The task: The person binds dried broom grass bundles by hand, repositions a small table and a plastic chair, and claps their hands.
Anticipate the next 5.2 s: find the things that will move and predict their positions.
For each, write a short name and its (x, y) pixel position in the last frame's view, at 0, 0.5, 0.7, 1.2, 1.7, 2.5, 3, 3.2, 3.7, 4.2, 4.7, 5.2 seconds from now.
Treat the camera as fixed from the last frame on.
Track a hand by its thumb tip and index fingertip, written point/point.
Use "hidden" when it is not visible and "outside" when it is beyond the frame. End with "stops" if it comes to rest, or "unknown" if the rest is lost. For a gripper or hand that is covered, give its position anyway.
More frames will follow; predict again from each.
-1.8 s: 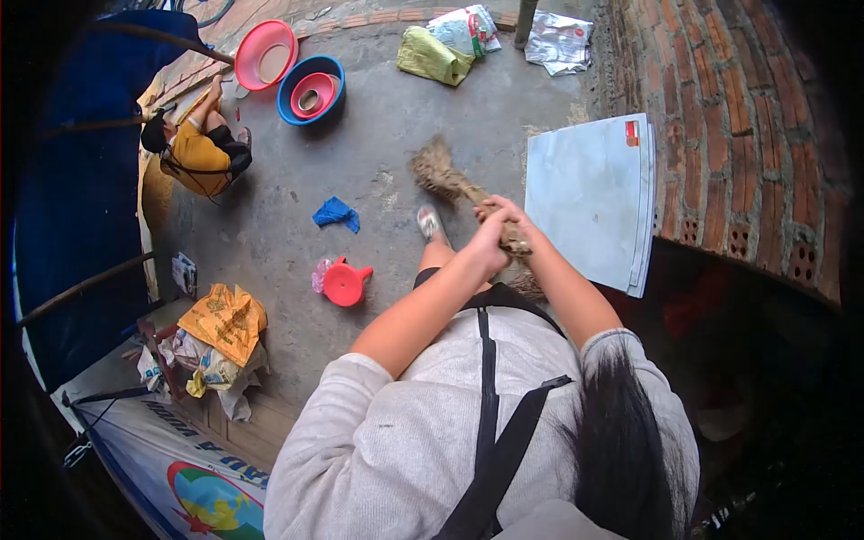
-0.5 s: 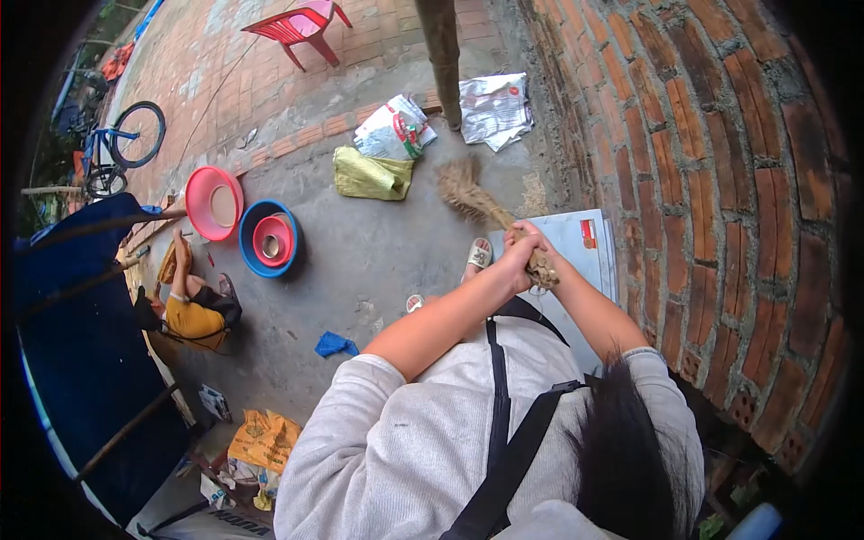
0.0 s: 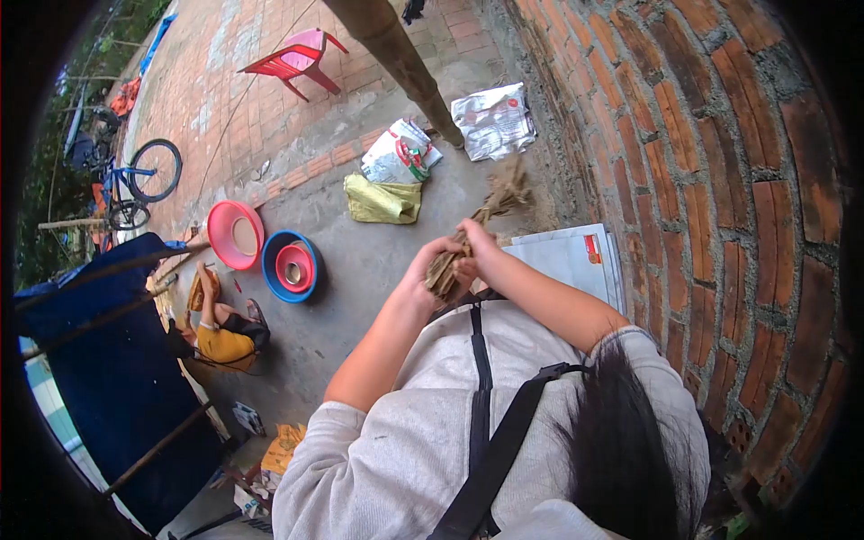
tied dried-grass broom: (478, 221) (492, 210) (511, 221) (459, 209) (472, 217) (443, 206) (447, 199) (413, 195) (451, 213) (432, 235) (441, 375) (464, 443)
left hand: (460, 247)/(473, 249) (504, 235)/(503, 240) (508, 230)/(506, 236) (454, 229)/(455, 235) (473, 222)/(474, 229) (462, 221)/(463, 222) (403, 196)/(406, 204) (393, 196)/(394, 202) (473, 237)/(472, 243) (406, 257)/(406, 264) (429, 399)/(429, 405) (462, 441)/(458, 444)
right hand: (461, 219)/(457, 235) (492, 216)/(486, 230) (514, 220)/(510, 233) (456, 213)/(443, 223) (488, 218)/(476, 217) (459, 204)/(453, 208) (435, 193)/(434, 199) (409, 192)/(403, 198) (475, 220)/(466, 225) (428, 234)/(421, 245) (438, 362)/(426, 367) (469, 412)/(465, 411)

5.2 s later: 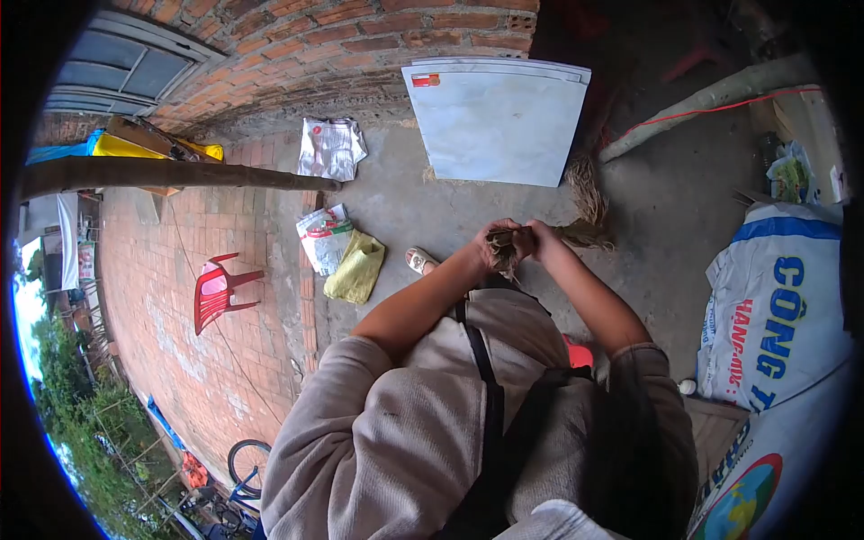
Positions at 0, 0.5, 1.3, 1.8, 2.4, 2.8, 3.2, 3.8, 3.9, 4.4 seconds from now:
tied dried-grass broom: (547, 236) (387, 221) (361, 227) (303, 211) (288, 220) (395, 256) (583, 311) (657, 302) (666, 297) (708, 294)
left hand: (517, 225)/(519, 230) (347, 227)/(351, 230) (332, 227)/(331, 231) (285, 213)/(283, 217) (299, 233)/(300, 232) (431, 268)/(435, 271) (587, 338)/(587, 343) (662, 317)/(657, 332) (674, 318)/(669, 327) (704, 294)/(707, 298)
right hand: (521, 225)/(515, 228) (368, 229)/(365, 234) (364, 227)/(360, 234) (303, 211)/(299, 218) (292, 224)/(296, 234) (403, 262)/(396, 267) (575, 314)/(570, 319) (644, 295)/(641, 298) (652, 296)/(647, 298) (698, 286)/(691, 288)

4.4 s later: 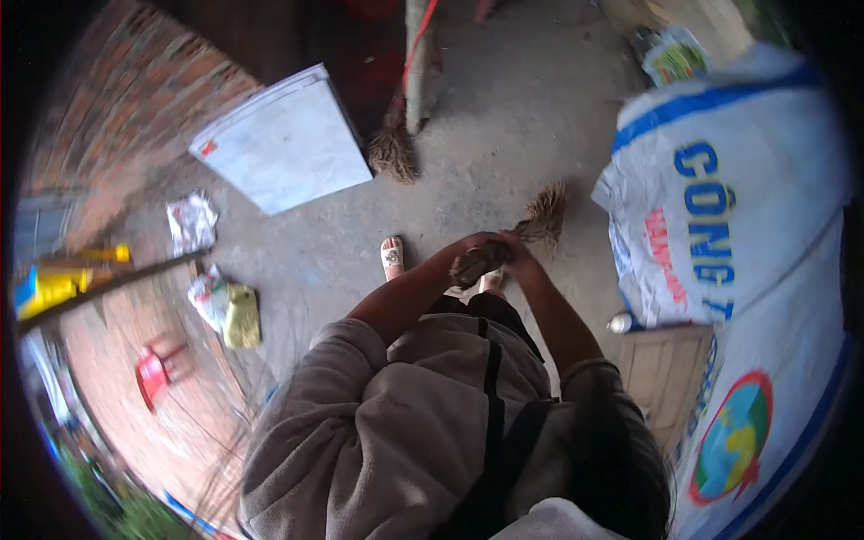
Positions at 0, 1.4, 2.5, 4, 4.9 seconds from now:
tied dried-grass broom: (513, 238) (323, 322) (255, 323) (164, 324) (145, 260)
left hand: (498, 241)/(505, 245) (336, 305)/(339, 306) (255, 324)/(261, 325) (157, 332)/(153, 333) (130, 270)/(129, 268)
right hand: (496, 233)/(488, 239) (306, 326)/(313, 338) (263, 320)/(267, 323) (169, 320)/(173, 319) (156, 262)/(162, 262)

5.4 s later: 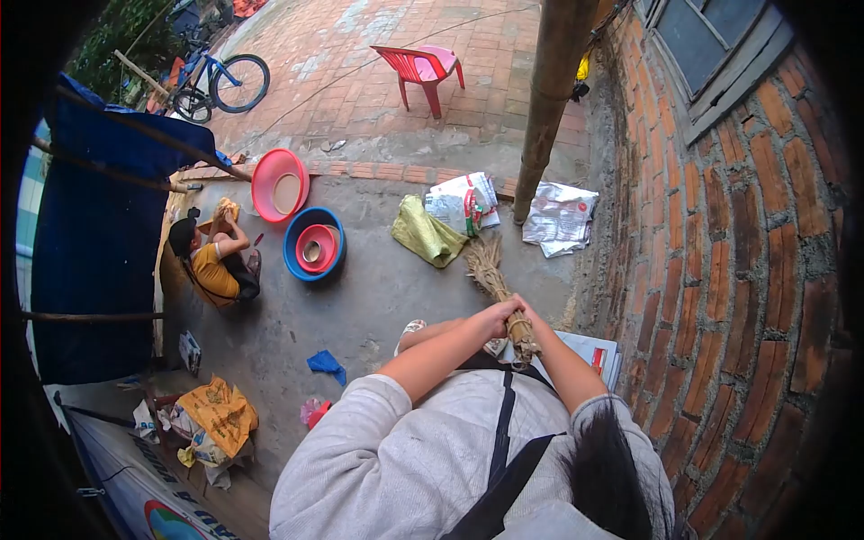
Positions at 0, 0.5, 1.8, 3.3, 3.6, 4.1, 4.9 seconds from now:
tied dried-grass broom: (502, 296) (479, 298) (462, 289) (507, 297) (441, 284) (393, 341) (324, 497)
left hand: (520, 304)/(523, 309) (460, 292)/(458, 298) (473, 293)/(477, 298) (505, 293)/(501, 299) (432, 281)/(425, 287) (396, 356)/(390, 366) (323, 494)/(319, 492)
right hand: (501, 287)/(497, 292) (468, 285)/(463, 292) (462, 289)/(457, 297) (509, 287)/(508, 294) (446, 278)/(437, 285) (413, 338)/(403, 337) (323, 497)/(325, 490)

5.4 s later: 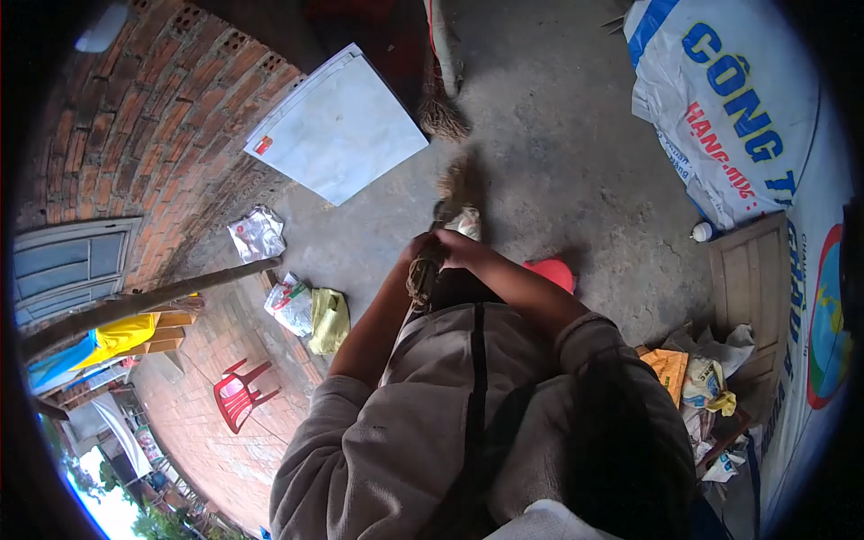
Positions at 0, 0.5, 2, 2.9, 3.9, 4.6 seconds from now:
tied dried-grass broom: (437, 229) (553, 147) (602, 99) (411, 149) (270, 274) (229, 262)
left hand: (433, 233)/(443, 241) (571, 139)/(580, 150) (589, 107)/(598, 110) (415, 166)/(421, 164) (269, 256)/(273, 248) (227, 261)/(228, 258)
right hand: (431, 236)/(422, 241) (568, 150)/(557, 154) (583, 106)/(579, 115) (405, 170)/(406, 177) (252, 261)/(258, 265) (236, 265)/(237, 262)

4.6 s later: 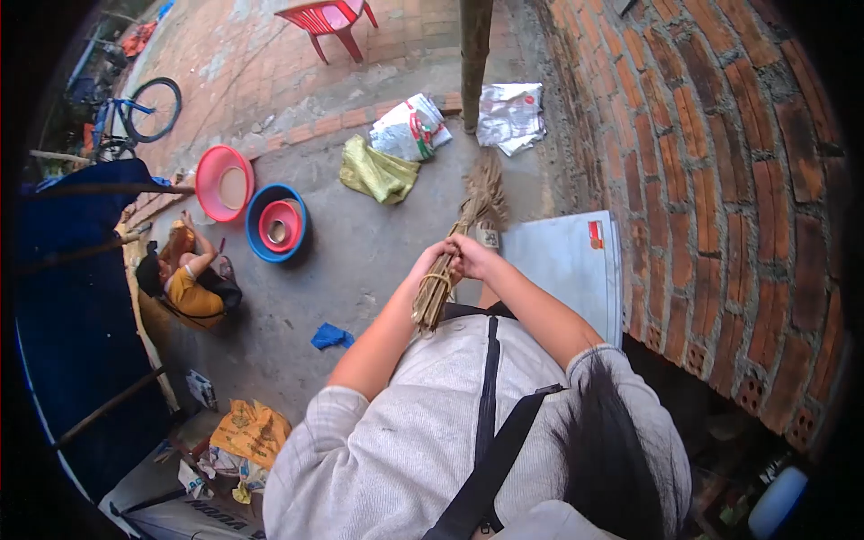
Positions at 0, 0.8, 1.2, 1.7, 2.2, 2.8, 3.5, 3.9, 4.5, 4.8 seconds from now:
tied dried-grass broom: (456, 238) (538, 173) (478, 176) (496, 165) (439, 138) (416, 155) (512, 189) (578, 174) (641, 148) (629, 158)
left hand: (457, 248)/(459, 253) (531, 171)/(534, 179) (486, 171)/(494, 179) (480, 151)/(494, 157) (417, 136)/(375, 113) (436, 156)/(412, 103) (545, 190)/(543, 146) (620, 179)/(613, 138) (659, 148)/(664, 133) (650, 152)/(650, 139)
right hand: (450, 238)/(451, 248) (521, 171)/(520, 176) (469, 182)/(472, 185) (475, 160)/(470, 169) (418, 111)/(397, 111) (418, 122)/(398, 143) (482, 212)/(520, 185) (551, 183)/(559, 170) (630, 157)/(638, 158) (663, 227)/(672, 234)

